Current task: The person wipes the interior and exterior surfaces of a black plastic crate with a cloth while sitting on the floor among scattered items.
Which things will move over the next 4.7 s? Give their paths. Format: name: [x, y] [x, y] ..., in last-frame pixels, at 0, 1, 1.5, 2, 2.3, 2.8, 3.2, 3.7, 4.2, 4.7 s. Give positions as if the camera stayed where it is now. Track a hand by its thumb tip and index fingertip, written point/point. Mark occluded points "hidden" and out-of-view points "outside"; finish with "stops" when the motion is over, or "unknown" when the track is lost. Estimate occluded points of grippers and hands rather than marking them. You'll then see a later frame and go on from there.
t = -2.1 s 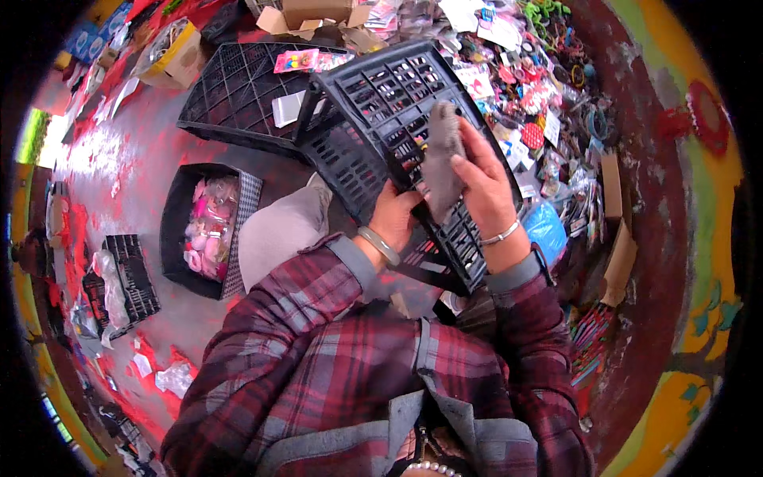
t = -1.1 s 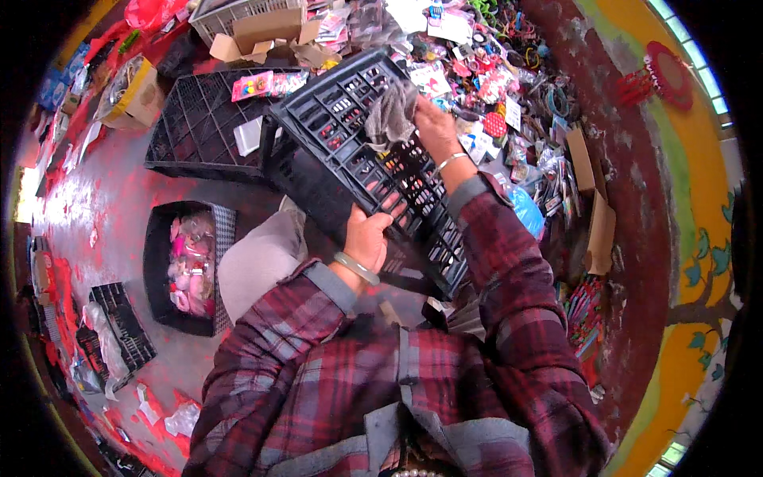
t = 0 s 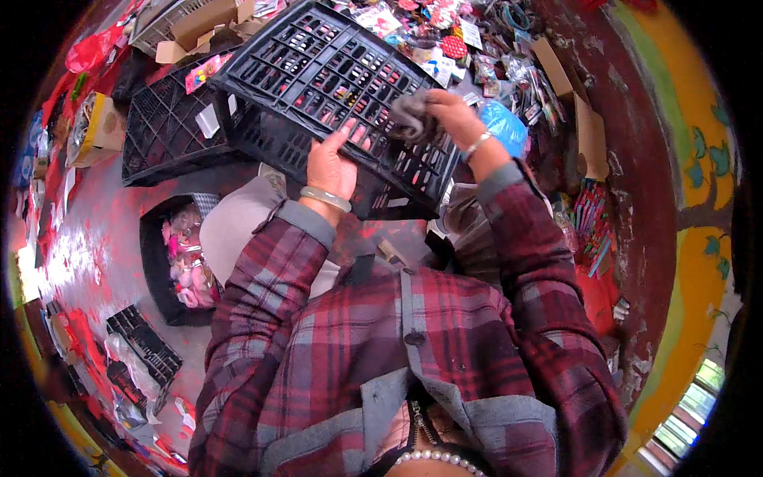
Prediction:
black plastic crate: [337, 107] [352, 106] [347, 102] [342, 101] [345, 109] [415, 118] [407, 146] [386, 139] [359, 151] [341, 144]
grey cleaning cloth: [411, 117] [451, 175] [475, 111] [473, 99] [469, 97] [539, 50] [470, 32] [440, 25] [317, 91] [288, 103]
left hand: [346, 130]/[335, 113] [355, 134]/[357, 123] [364, 146]/[362, 126] [406, 167]/[400, 150] [407, 148]/[402, 128] [382, 76]/[408, 74] [284, 93]/[311, 81] [238, 122]/[309, 89] [249, 84]/[311, 61] [239, 95]/[286, 68]
right hand: [424, 109]/[413, 101] [436, 191]/[447, 178] [463, 111]/[473, 111] [456, 102]/[457, 100] [460, 103]/[459, 97] [544, 35]/[530, 28] [464, 24]/[460, 21] outside [329, 121]/[325, 86] [299, 124]/[293, 114]

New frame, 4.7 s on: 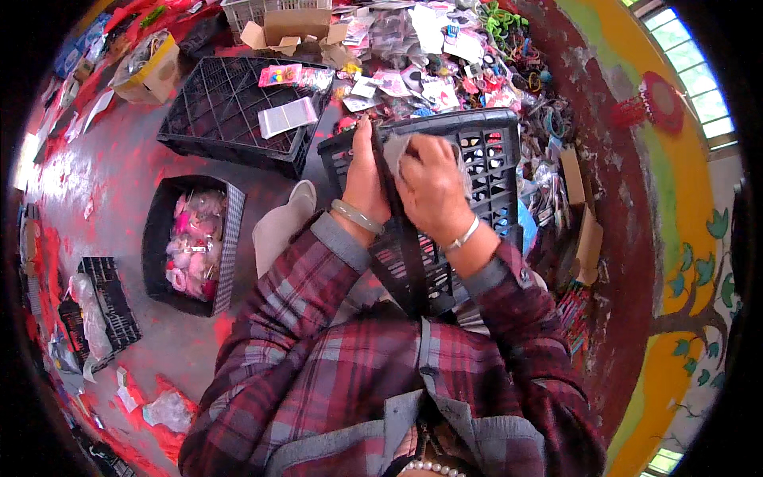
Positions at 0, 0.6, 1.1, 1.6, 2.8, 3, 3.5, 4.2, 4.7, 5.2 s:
grey cleaning cloth: [402, 151] [436, 179] [438, 149] [471, 143] [497, 143] [505, 118] [466, 113] [479, 125] [489, 138] [431, 157]
left hand: [359, 121]/[405, 120] [372, 126]/[431, 133] [398, 127]/[434, 132] [399, 131]/[434, 134] [384, 134]/[410, 134] [389, 133]/[417, 132] [382, 129]/[425, 135] [369, 126]/[413, 127] [371, 118]/[407, 121] [364, 115]/[407, 118]
right hand: [403, 173]/[402, 163] [442, 192]/[447, 177] [445, 167]/[442, 160] [477, 158]/[474, 143] [503, 143]/[499, 122] [511, 113]/[510, 94] [468, 120]/[460, 104] [497, 124]/[491, 103] [498, 141]/[501, 129] [406, 178]/[395, 165]

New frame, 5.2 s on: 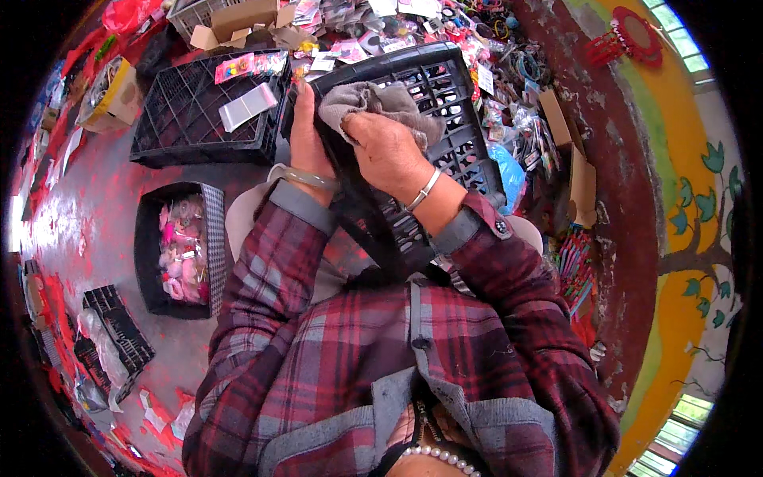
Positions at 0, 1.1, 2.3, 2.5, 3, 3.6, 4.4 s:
grey cleaning cloth: [379, 110] [419, 151] [429, 178] [434, 159] [429, 179] [446, 160] [454, 145]
left hand: [300, 83]/[348, 77] [316, 82]/[356, 84] [320, 78]/[360, 77] [312, 79]/[354, 74] [325, 85]/[359, 82] [330, 84]/[361, 80] [333, 87]/[357, 84]
right hand: [357, 136]/[343, 125] [390, 196]/[383, 169] [450, 177]/[439, 164] [406, 183]/[396, 162] [430, 176]/[417, 166] [418, 174]/[416, 156] [454, 153]/[454, 142]

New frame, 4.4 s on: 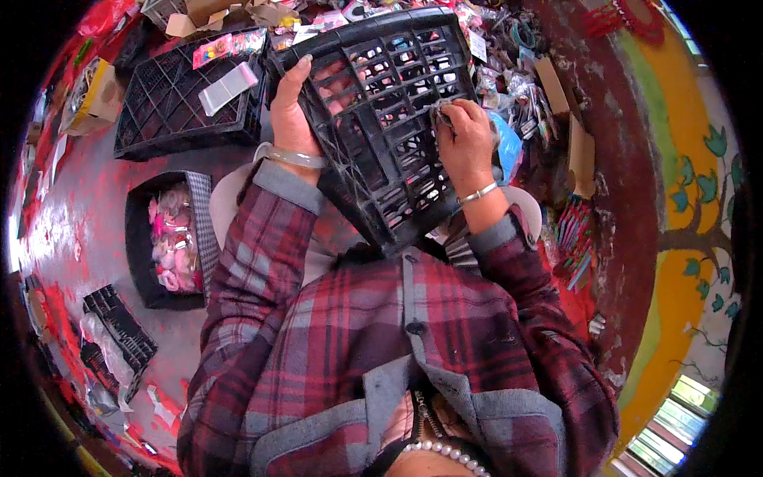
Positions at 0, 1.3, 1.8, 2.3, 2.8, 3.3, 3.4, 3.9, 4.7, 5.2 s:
black plastic crate: [384, 126] hidden [389, 120] [378, 122] [385, 117] [370, 110] [367, 105] [360, 101] [378, 98] [366, 97]
grey cleaning cloth: [442, 113] [449, 131] [442, 45] [417, 91] [352, 77] [387, 151] [407, 175] [425, 157] [485, 109] [457, 101]
right hand: [443, 122]/[442, 109] [457, 116]/[452, 100] [441, 53]/[444, 31] [435, 106]/[420, 91] [315, 103]/[305, 75] [377, 205]/[352, 181] [405, 231]/[378, 211] [408, 212]/[397, 178] [468, 110]/[474, 93] [458, 82]/[463, 66]

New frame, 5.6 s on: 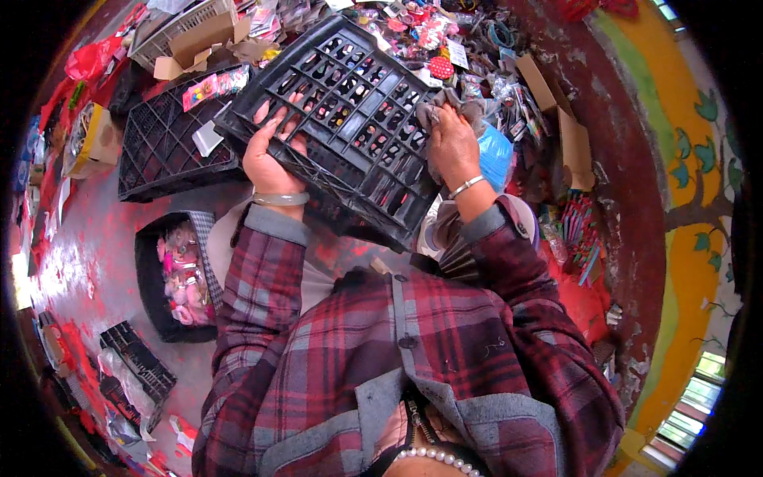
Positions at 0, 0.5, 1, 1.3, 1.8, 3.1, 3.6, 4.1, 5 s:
black plastic crate: [343, 129] [343, 136] [347, 134] [343, 134] [348, 138] stops
grey cleaning cloth: [444, 113] [402, 117] [351, 138] [360, 156] [367, 165] [381, 170] [391, 192] [453, 150] [394, 228]
right hand: [435, 122]/[436, 107] [423, 112]/[418, 97] [339, 143]/[322, 122] [362, 177]/[339, 164] [368, 177]/[355, 163] [392, 177]/[380, 160] [400, 216]/[379, 208] [460, 158]/[453, 145] [407, 227]/[394, 224]

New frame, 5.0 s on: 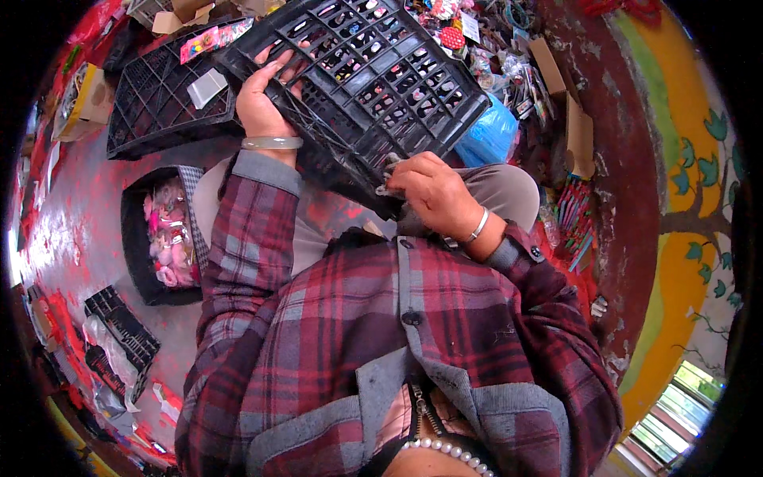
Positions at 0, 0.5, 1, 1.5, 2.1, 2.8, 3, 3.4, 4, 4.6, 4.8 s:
black plastic crate: [355, 93] [354, 97] [365, 103] [360, 96] [357, 91] [360, 87] [355, 86] [357, 80] [362, 87] [357, 77] [355, 78]
grey cleaning cloth: [397, 185] [478, 91] [444, 161] [391, 191] [342, 166] [343, 160] [343, 160] [357, 181] [342, 91] [478, 97] [448, 48]
right hand: [411, 186]/[397, 180] [477, 102]/[473, 86] [453, 151]/[449, 136] [408, 195]/[392, 186] [360, 176]/[347, 164] [356, 177]/[343, 160] [355, 180]/[340, 167] [361, 155]/[352, 139] [336, 113]/[328, 81] [499, 88]/[499, 72] [470, 37]/[469, 22]

